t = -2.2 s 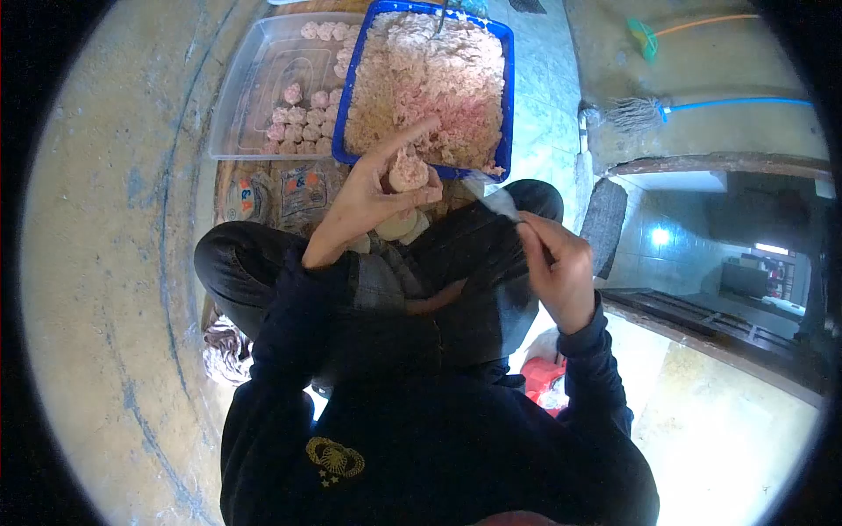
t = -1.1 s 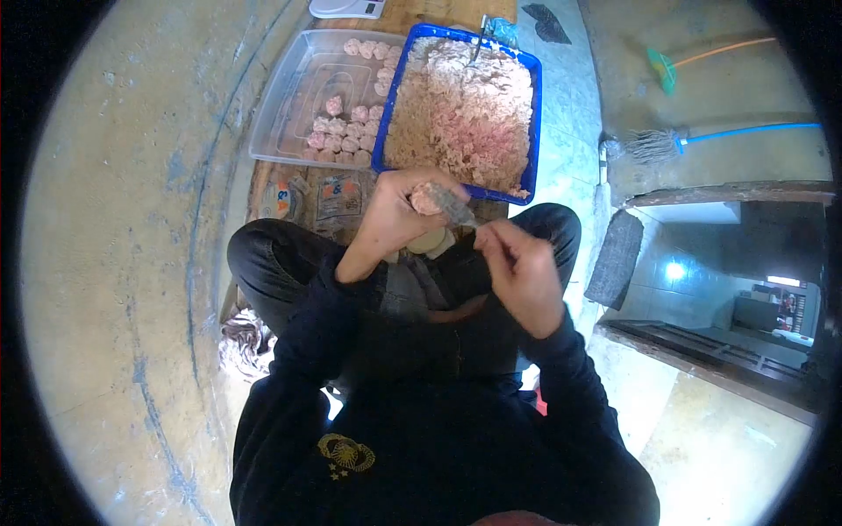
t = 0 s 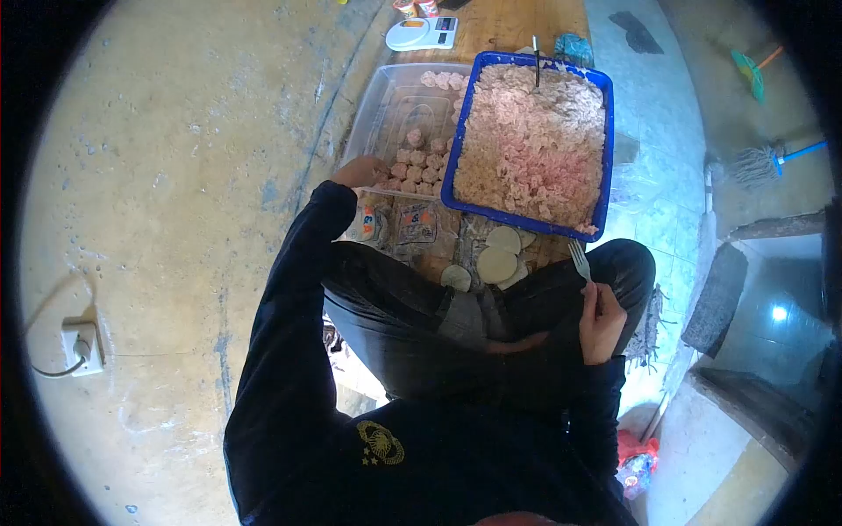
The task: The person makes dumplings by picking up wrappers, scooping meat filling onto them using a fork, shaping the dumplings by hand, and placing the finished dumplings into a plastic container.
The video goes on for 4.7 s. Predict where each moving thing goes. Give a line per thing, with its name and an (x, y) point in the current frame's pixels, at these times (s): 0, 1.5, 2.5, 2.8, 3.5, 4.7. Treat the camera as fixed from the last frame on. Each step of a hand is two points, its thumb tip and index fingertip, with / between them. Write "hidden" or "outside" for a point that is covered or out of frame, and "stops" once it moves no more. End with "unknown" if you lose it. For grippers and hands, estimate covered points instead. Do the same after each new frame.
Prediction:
metal fork: (584, 271) hidden (542, 173) (530, 178) (471, 203) (525, 243)
round dumpling wrapper / dumpling: (496, 264) (502, 247) (487, 239) (471, 232) (424, 229) (484, 239)
left hand: (376, 180)/(387, 173) (502, 257)/(501, 251) (472, 211)/(502, 218) (471, 217)/(479, 214) (410, 220)/(427, 212) (495, 225)/(509, 230)
right hand: (591, 284)/(588, 289) (562, 172)/(570, 171) (537, 176)/(543, 173) (535, 182)/(541, 180) (475, 207)/(480, 208) (540, 246)/(542, 240)

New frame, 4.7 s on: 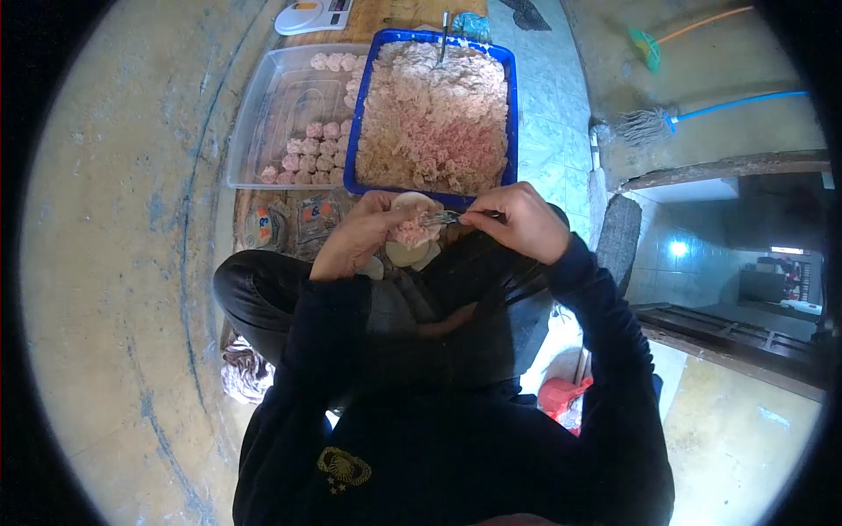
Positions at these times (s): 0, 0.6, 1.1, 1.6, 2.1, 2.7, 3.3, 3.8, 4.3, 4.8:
metal fork: (454, 217) (441, 223) (442, 206) (511, 207) (433, 201) (427, 208) (449, 216) (460, 208) (447, 215) (423, 225)
round dumpling wrapper / dumpling: (413, 220) (405, 198) (409, 201) (382, 193) (398, 193) (410, 180) (412, 201) (373, 197) (369, 197) (379, 219)
left hand: (418, 204)/(431, 207) (393, 180)/(409, 172) (399, 194)/(416, 180) (371, 175)/(384, 171) (388, 181)/(408, 181) (389, 176)/(407, 166) (419, 238)/(413, 162) (412, 222)/(406, 202) (419, 223)/(395, 201) (423, 256)/(443, 198)
right hand: (470, 218)/(471, 212) (453, 226)/(457, 229) (453, 218)/(456, 215) (518, 209)/(519, 218) (432, 210)/(439, 210) (440, 215)/(446, 223) (458, 228)/(464, 230) (472, 219)/(476, 233) (448, 234)/(451, 239) (438, 234)/(452, 240)

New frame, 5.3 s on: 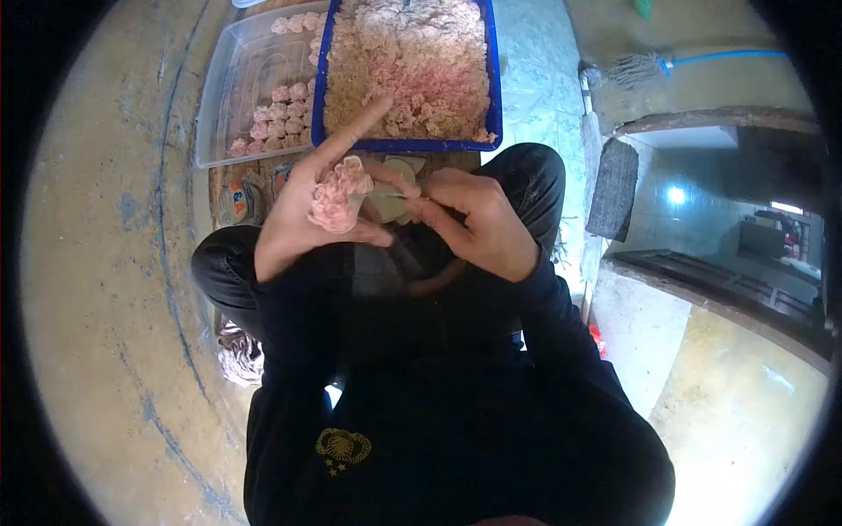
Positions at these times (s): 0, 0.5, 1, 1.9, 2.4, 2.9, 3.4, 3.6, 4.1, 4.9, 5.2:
metal fork: (395, 195) (370, 183) (383, 173) (406, 173) (392, 180) (385, 179) (417, 167) (414, 182) (419, 176) (469, 110) (408, 167)
round dumpling wrapper / dumpling: (339, 195) (340, 163) (352, 168) (354, 148) (345, 158) (343, 166) (361, 159) (355, 176) (362, 173) (372, 156) (362, 174)
left hand: (391, 245)/(400, 112) (410, 173)/(362, 148) (394, 190)/(394, 167) (385, 157)/(373, 110) (381, 158)/(367, 151) (381, 168)/(355, 162) (394, 179)/(384, 137) (401, 191)/(394, 157) (408, 197)/(391, 172) (410, 160)/(396, 143) (417, 193)/(395, 174)
right hand: (415, 204)/(431, 206) (390, 206)/(389, 205) (405, 188)/(407, 186) (429, 185)/(423, 170) (415, 184)/(419, 173) (414, 183)/(415, 174) (440, 181)/(439, 170) (438, 194)/(437, 183) (452, 185)/(452, 177) (492, 114)/(492, 110) (436, 174)/(430, 165)

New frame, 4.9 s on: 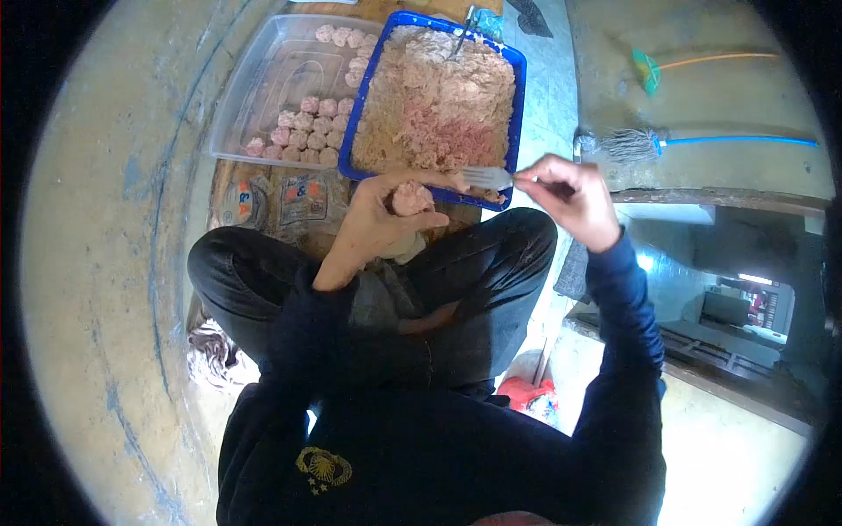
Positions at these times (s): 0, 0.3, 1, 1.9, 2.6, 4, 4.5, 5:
metal fork: (504, 179) (449, 221) (446, 229) hidden (387, 240) (458, 136) (428, 200) (426, 202)
round dumpling wrapper / dumpling: (410, 200) (399, 217) (393, 212) (263, 128) stops
round dumpling wrapper / dumpling: (401, 246) (401, 246) (401, 246) (403, 215) (395, 243) (367, 206) (410, 185) (407, 187)
left hand: (445, 213)/(435, 193) (448, 245)/(430, 222) (439, 227)/(423, 207) (268, 131)/(274, 125) (367, 198)/(381, 229) (367, 188)/(385, 184) (389, 153)/(432, 149) (394, 158)/(432, 153)
right hand: (524, 187)/(524, 183) (472, 233)/(470, 224) (464, 244)/(470, 233) (399, 243)/(402, 244) (406, 248)/(410, 233) (462, 158)/(461, 146) (440, 231)/(428, 200) (441, 210)/(439, 213)

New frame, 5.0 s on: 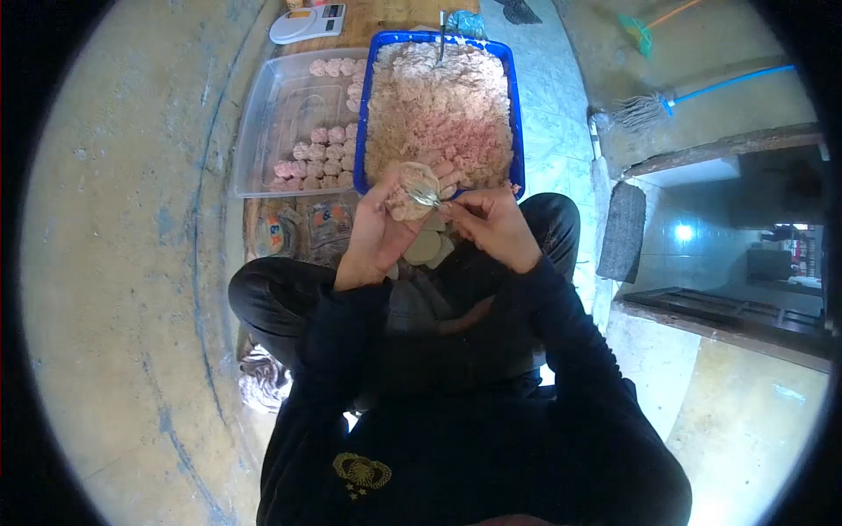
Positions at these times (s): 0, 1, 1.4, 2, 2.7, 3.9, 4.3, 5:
metal fork: (435, 203) (448, 176) (506, 204) (511, 208) (459, 197) (446, 224) (497, 200) (434, 215)
round dumpling wrapper / dumpling: (410, 191) (398, 178) (390, 172) (402, 182) (417, 182) (403, 218) (380, 181) (400, 206)
left hand: (396, 168)/(432, 156) (375, 161)/(407, 139) (365, 157)/(388, 137) (380, 169)/(408, 155) (386, 167)/(429, 128) (449, 251)/(452, 160) (418, 184)/(406, 187) (447, 236)/(431, 198)
right hand: (450, 207)/(450, 211) (455, 194)/(457, 190) (510, 214)/(508, 228) (521, 218)/(521, 226) (474, 205)/(479, 215) (466, 234)/(466, 235) (512, 223)/(513, 210) (455, 239)/(448, 232)

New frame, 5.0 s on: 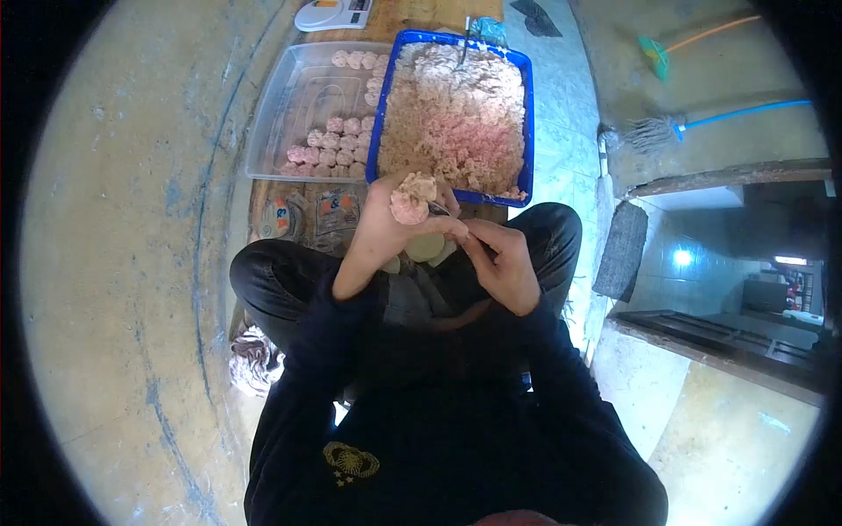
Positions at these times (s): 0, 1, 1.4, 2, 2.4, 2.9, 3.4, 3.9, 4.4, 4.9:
metal fork: (445, 212) (452, 219) (443, 213) (456, 210) (450, 207) (524, 215) (455, 218) (469, 214) (457, 231) (505, 183)
round dumpling wrapper / dumpling: (413, 199) (382, 182) (402, 196) (402, 189) (416, 191) (413, 184) (416, 206) (421, 203) (409, 197) (396, 180)
left hand: (456, 232)/(443, 194) (424, 216)/(430, 190) (425, 212)/(416, 186) (426, 201)/(416, 187) (432, 199)/(425, 174) (443, 201)/(431, 186) (442, 228)/(433, 206) (456, 233)/(441, 205) (449, 198)/(425, 193) (437, 176)/(423, 156)
right hand: (462, 237)/(456, 229) (471, 238)/(468, 228) (462, 222)/(464, 220) (475, 225)/(476, 224) (467, 218)/(462, 221) (544, 243)/(540, 222) (474, 228)/(480, 229) (489, 222)/(501, 226) (474, 245)/(477, 245) (515, 217)/(511, 202)

